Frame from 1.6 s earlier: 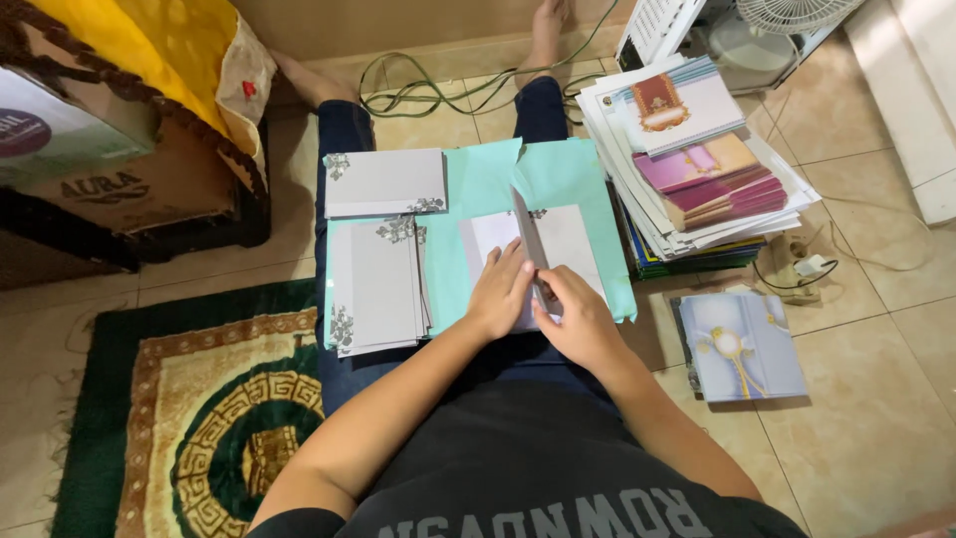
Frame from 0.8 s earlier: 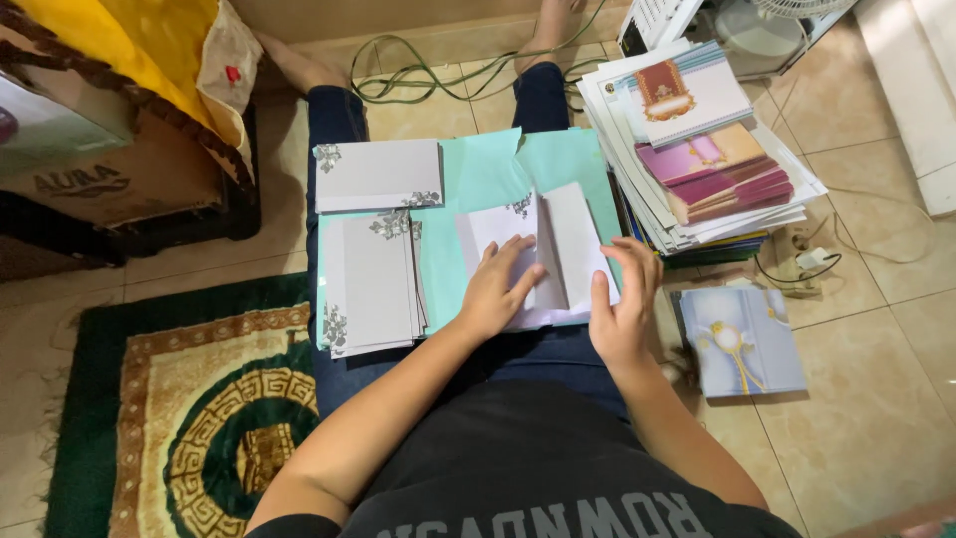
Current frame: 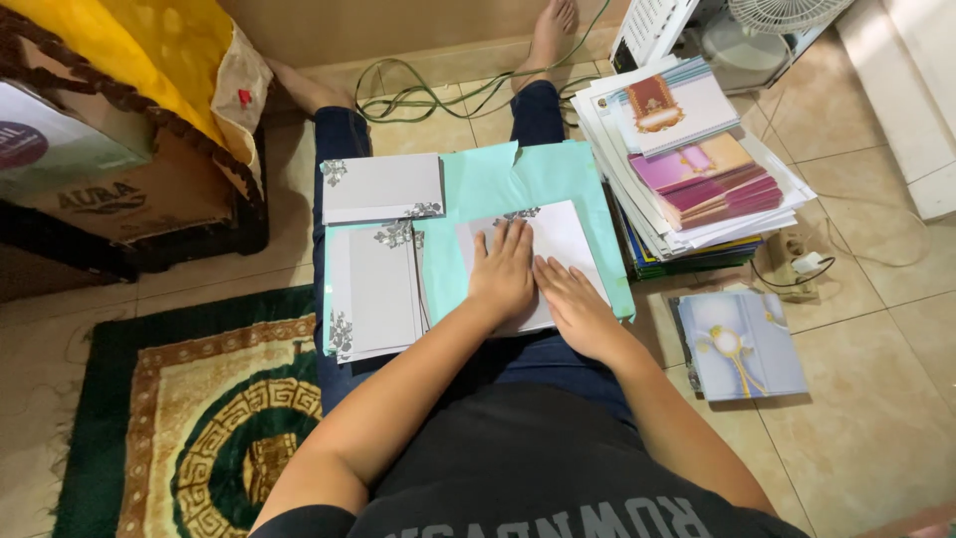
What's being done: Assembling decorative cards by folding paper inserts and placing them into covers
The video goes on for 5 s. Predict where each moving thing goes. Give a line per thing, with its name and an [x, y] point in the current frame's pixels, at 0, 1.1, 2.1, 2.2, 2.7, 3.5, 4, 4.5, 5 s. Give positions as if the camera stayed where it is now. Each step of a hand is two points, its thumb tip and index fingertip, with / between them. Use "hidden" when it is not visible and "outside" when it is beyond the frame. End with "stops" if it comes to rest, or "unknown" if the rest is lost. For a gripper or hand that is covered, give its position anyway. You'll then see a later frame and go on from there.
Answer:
left hand: [529, 265]/[528, 230] [519, 257]/[508, 223] [521, 258]/[512, 221] [520, 258]/[510, 221] [518, 262]/[508, 223] [523, 254]/[516, 217] [533, 272]/[525, 233] [514, 237]/[497, 204] [525, 262]/[516, 226]
right hand: [553, 303]/[530, 269] [531, 243]/[516, 211] [547, 287]/[530, 253] [552, 309]/[528, 276] [539, 253]/[511, 224] [537, 262]/[524, 226] [538, 259]/[527, 224] [554, 306]/[540, 269] [536, 257]/[522, 224]

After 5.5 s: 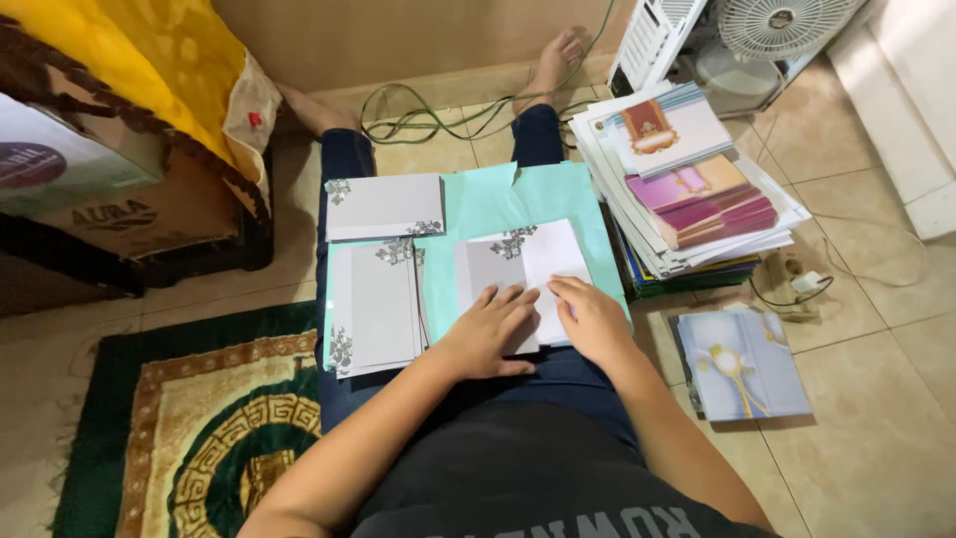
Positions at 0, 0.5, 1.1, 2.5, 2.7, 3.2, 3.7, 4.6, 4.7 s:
grey floral folding card: [500, 279] [394, 283] [377, 301] stops
grey floral folding card: [556, 262] [556, 262] [501, 275] [507, 269] [507, 269] [511, 269] [527, 268] [493, 280] [493, 280]
left hand: [529, 373]/[534, 311] [396, 346]/[425, 306] [520, 306]/[527, 281] [532, 276]/[535, 262] [528, 274]/[536, 266] [532, 275]/[534, 264] [516, 280]/[532, 274] [527, 288]/[526, 253] [525, 291]/[524, 254]
right hand: [559, 301]/[545, 285] [553, 284]/[550, 289] [543, 286]/[546, 284] [550, 301]/[536, 282] [550, 302]/[535, 282] [566, 294]/[547, 278] [581, 284]/[572, 261] [547, 322]/[528, 290] [546, 311]/[529, 279]

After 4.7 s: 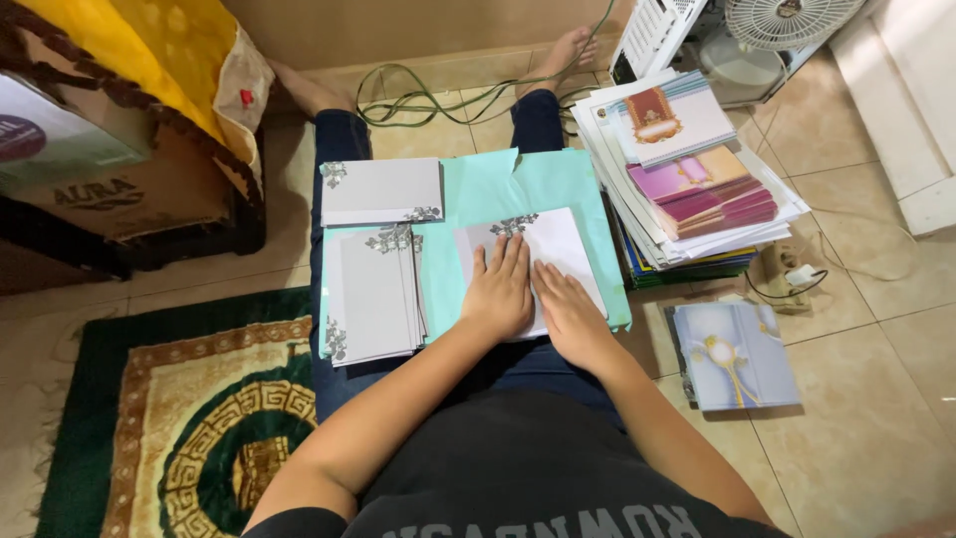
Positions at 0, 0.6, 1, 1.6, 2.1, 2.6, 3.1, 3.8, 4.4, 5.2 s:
left hand: [526, 284]/[525, 247] [518, 259]/[511, 223] [514, 262]/[508, 225] [513, 263]/[507, 226] [513, 261]/[506, 225] [514, 259]/[506, 225] [519, 266]/[521, 233] [522, 271]/[514, 234] stops
right hand: [547, 305]/[530, 272] [547, 309]/[526, 275] [539, 281]/[516, 248] [530, 258]/[510, 226] [542, 302]/[525, 263] [541, 295]/[523, 261] [535, 279]/[524, 242] [536, 273]/[521, 237] [542, 293]/[520, 261] [539, 286]/[525, 249]

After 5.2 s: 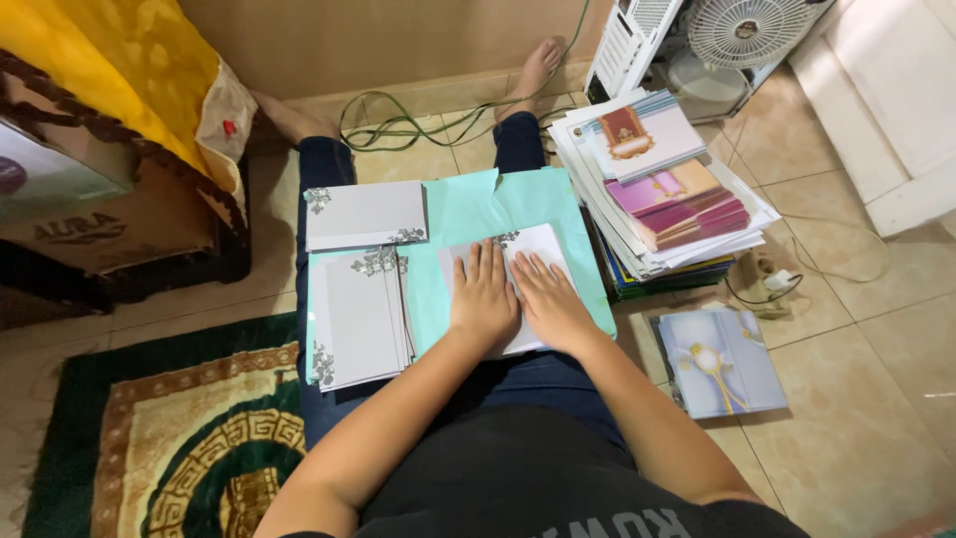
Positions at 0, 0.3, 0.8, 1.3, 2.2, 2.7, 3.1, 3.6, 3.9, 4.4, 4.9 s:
right hand: [526, 300]/[510, 265] [517, 283]/[504, 248] [522, 291]/[506, 256] [537, 328]/[518, 290] [540, 329]/[516, 294] [526, 291]/[512, 256] [527, 305]/[512, 270] [531, 324]/[515, 289] [526, 305]/[507, 269] [532, 317]/[516, 282] [516, 270]/[488, 241]

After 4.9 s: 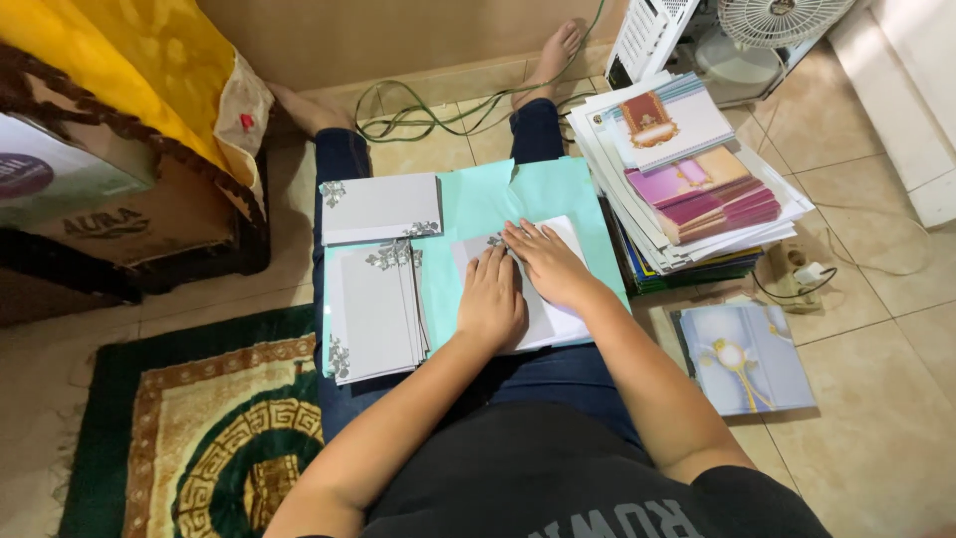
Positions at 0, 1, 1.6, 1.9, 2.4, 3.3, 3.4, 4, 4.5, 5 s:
grey floral folding card: [494, 290] [500, 276] [502, 281] [442, 291] [382, 308] stops
grey floral folding card: hidden [570, 274] [570, 274] [570, 274] [570, 274] [570, 274] [570, 274] [537, 276] [534, 280] [529, 289]
left hand: [516, 295]/[510, 258] [524, 360]/[545, 301] [501, 341]/[546, 302] [453, 357]/[491, 324] [440, 415]/[445, 373] [413, 388]/[414, 391] [428, 381]/[415, 404] [541, 303]/[543, 272] [541, 298]/[532, 265] [530, 283]/[533, 267]
right hand: [530, 262]/[502, 233] [560, 284]/[551, 285] [555, 286]/[550, 285] [556, 287]/[551, 287] [559, 286]/[549, 284] [558, 286]/[549, 281] [557, 284]/[548, 278] [552, 288]/[549, 280] [579, 292]/[596, 273] [546, 303]/[534, 289]

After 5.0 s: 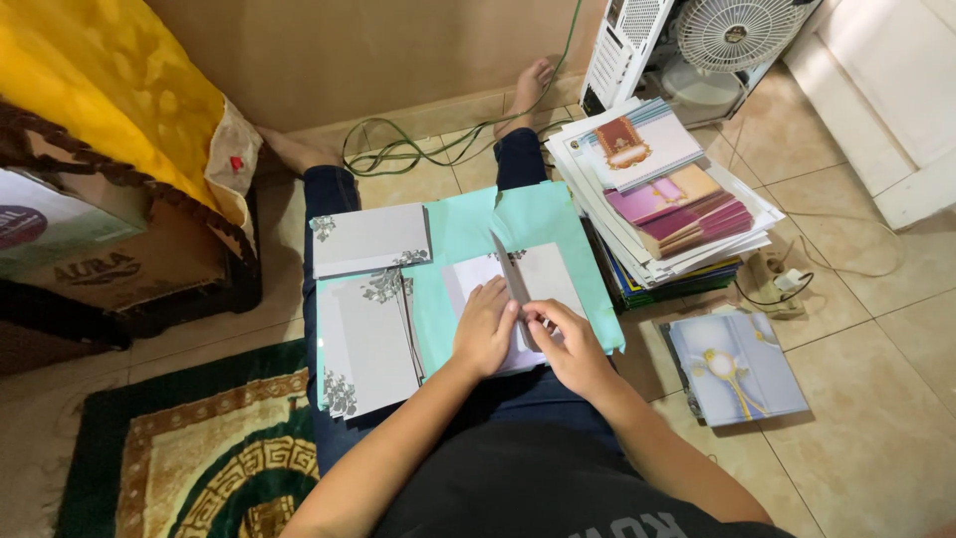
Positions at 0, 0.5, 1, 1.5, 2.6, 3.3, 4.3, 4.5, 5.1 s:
grey floral folding card: [502, 303] [508, 302] [481, 302] [495, 309] [490, 312] [489, 311] [485, 322] [486, 317] [493, 317]
left hand: [516, 304]/[519, 288] [524, 307]/[515, 290] [495, 306]/[461, 260] [519, 314]/[515, 279] [506, 296]/[493, 261] [505, 293]/[501, 259] [506, 285]/[499, 255] [503, 287]/[495, 256] [502, 286]/[488, 255]
right hand: [532, 322]/[520, 309] [587, 296]/[574, 290] [529, 331]/[519, 305] [538, 327]/[516, 294] [529, 309]/[499, 277] [522, 304]/[507, 269] [537, 340]/[517, 304] [532, 322]/[512, 289] [540, 340]/[512, 307]

